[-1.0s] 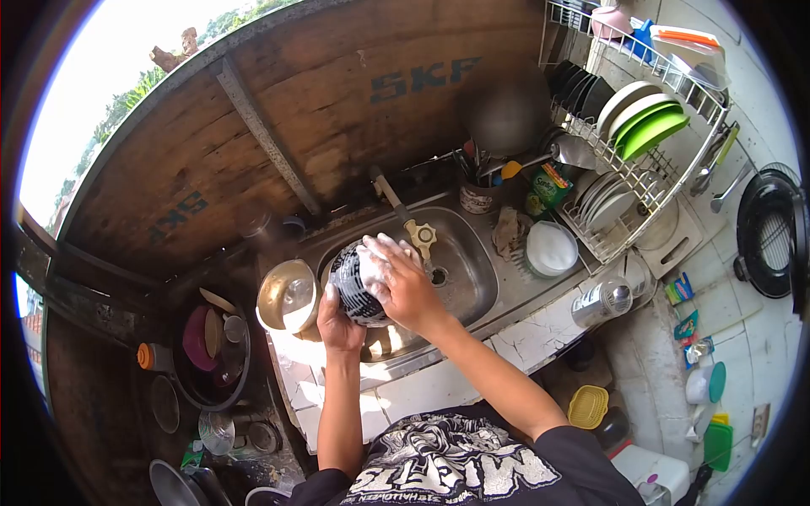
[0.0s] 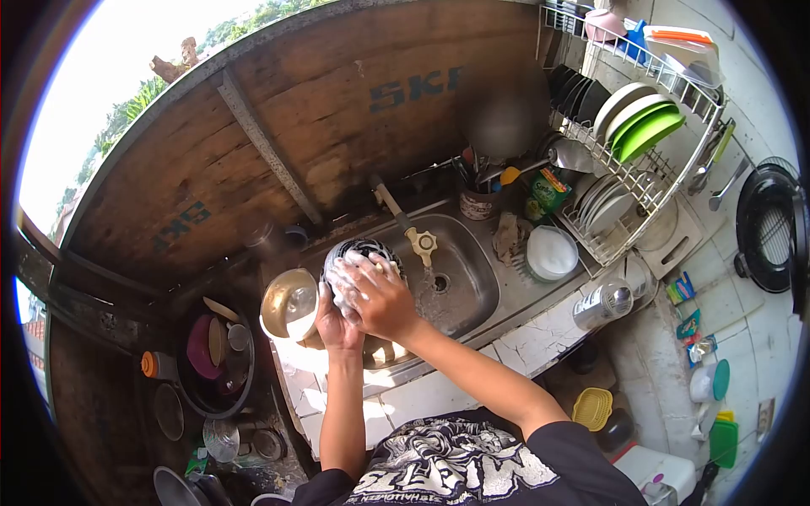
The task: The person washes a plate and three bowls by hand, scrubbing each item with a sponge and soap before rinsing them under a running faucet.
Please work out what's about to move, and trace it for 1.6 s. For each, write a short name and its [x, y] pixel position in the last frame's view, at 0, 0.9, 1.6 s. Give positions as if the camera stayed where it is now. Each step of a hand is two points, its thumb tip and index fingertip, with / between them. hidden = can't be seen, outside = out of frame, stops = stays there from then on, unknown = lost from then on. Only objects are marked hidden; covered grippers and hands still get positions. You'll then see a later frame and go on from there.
black bowl: [359, 272] [364, 295] [429, 298]
soapy yellow sponge: [347, 278] [440, 289] [545, 238]
left hand: [318, 288]/[333, 270] [320, 301]/[334, 284] [400, 295]/[412, 288]
right hand: [347, 305]/[336, 281] [433, 297]/[433, 279] [482, 260]/[484, 250]

